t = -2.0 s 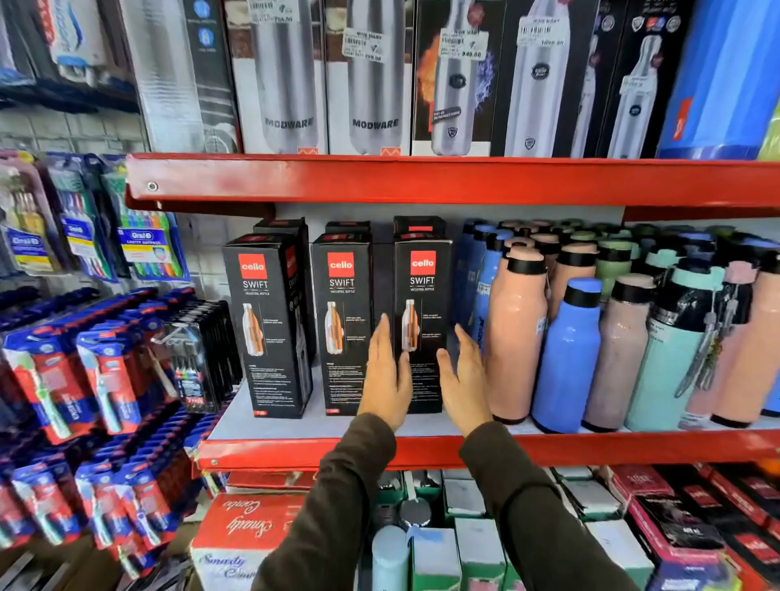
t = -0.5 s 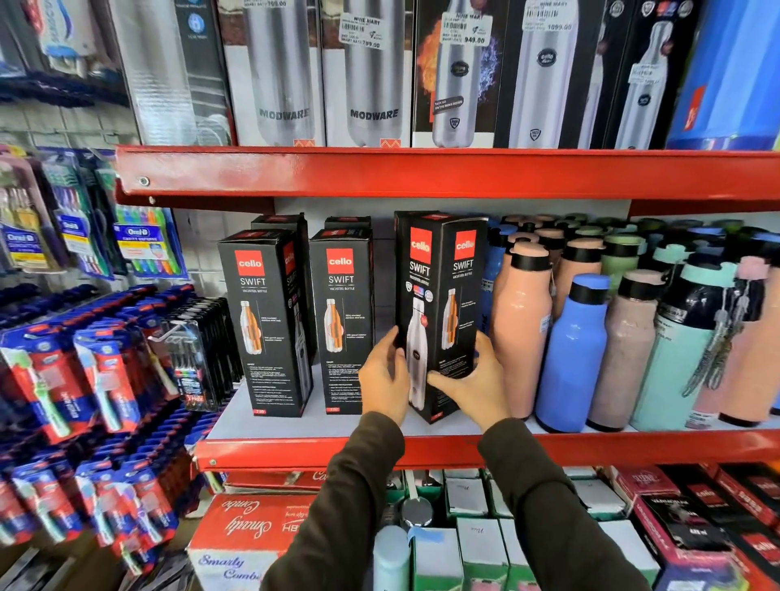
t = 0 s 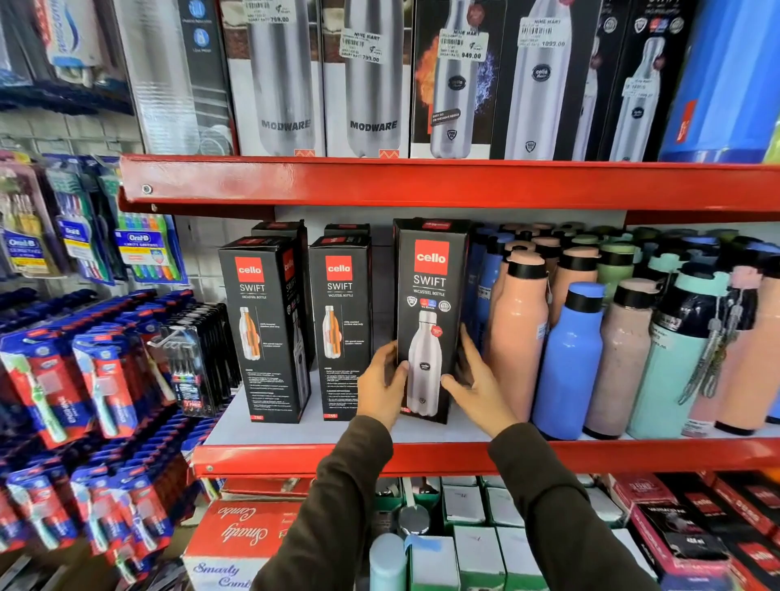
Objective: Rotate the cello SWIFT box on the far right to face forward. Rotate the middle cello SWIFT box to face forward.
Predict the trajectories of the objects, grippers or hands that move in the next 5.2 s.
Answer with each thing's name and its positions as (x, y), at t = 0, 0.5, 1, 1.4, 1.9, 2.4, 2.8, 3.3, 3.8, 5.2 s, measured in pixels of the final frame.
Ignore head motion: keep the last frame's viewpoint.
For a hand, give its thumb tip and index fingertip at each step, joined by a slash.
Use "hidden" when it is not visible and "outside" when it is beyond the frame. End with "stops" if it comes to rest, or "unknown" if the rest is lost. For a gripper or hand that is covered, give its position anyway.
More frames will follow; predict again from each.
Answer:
left hand: (405, 366)/(398, 346) (403, 372)/(396, 356) (399, 376)/(395, 357) (398, 375)/(391, 351) (330, 366)/(318, 335) (318, 371)/(314, 354) (319, 375)/(315, 362) (306, 368)/(320, 373) (312, 370)/(312, 354) (323, 381)/(317, 367)
right hand: (442, 378)/(456, 325) (447, 382)/(451, 338) (444, 381)/(451, 341) (449, 381)/(452, 370) (373, 378)/(377, 354) (359, 371)/(367, 349) (363, 374)/(371, 355) (317, 390)/(357, 339) (327, 389)/(376, 340) (363, 384)/(371, 356)

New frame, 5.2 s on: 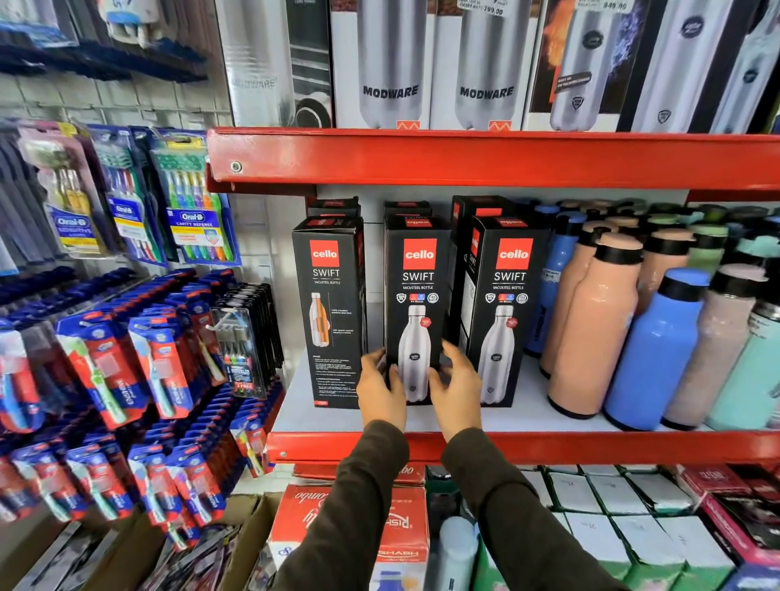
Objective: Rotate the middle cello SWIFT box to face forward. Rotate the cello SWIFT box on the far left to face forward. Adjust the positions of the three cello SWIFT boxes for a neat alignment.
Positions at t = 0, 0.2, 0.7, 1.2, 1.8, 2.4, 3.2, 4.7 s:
black cello SWIFT bottle box: (331, 313) (331, 313) (331, 313) (338, 311) (334, 303) (322, 311) (333, 309) (321, 329)
left hand: (393, 368)/(385, 354) (391, 367)/(385, 347) (329, 358)/(324, 336) (319, 355)/(313, 336) (281, 354)/(302, 335) (298, 356)/(303, 338) (310, 358)/(307, 339) (291, 395)/(275, 373)
right hand: (433, 372)/(439, 343) (437, 369)/(440, 355) (369, 361)/(373, 340) (355, 359)/(362, 339) (305, 361)/(348, 329) (322, 366)/(365, 317) (350, 360)/(359, 336) (364, 390)/(373, 369)

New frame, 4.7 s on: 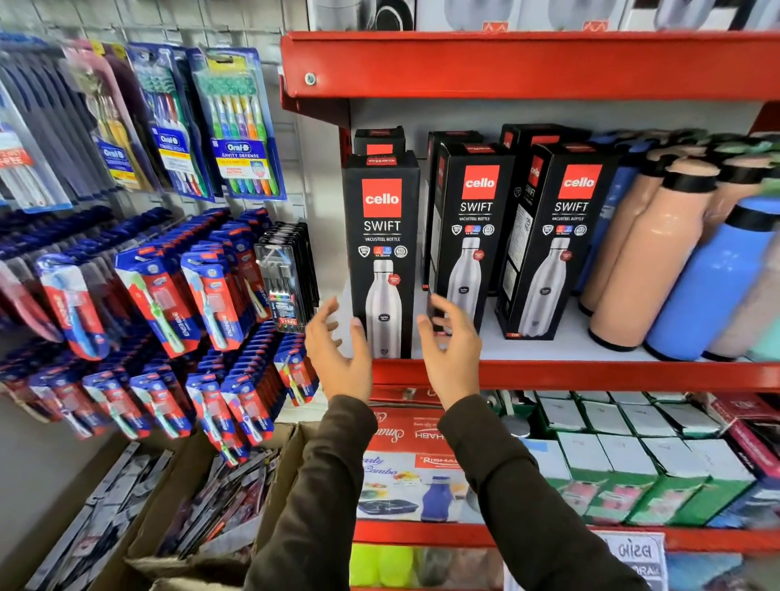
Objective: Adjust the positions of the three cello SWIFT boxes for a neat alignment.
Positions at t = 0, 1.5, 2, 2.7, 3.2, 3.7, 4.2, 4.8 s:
black cello SWIFT bottle box: (469, 241) (457, 232) (463, 239) (480, 252) (480, 262) stops
left hand: (354, 321)/(338, 301) (449, 272)/(417, 258) (441, 282)/(426, 264) (453, 293)/(438, 275) (456, 310)/(439, 289) (455, 310)/(441, 291) (574, 285)/(565, 246) (528, 285)/(510, 273)
right hand: (424, 319)/(430, 299) (467, 288)/(479, 266) (487, 290)/(485, 270) (496, 299)/(495, 283) (498, 314)/(499, 292) (507, 315)/(507, 301) (593, 284)/(602, 262) (570, 287)/(570, 270)

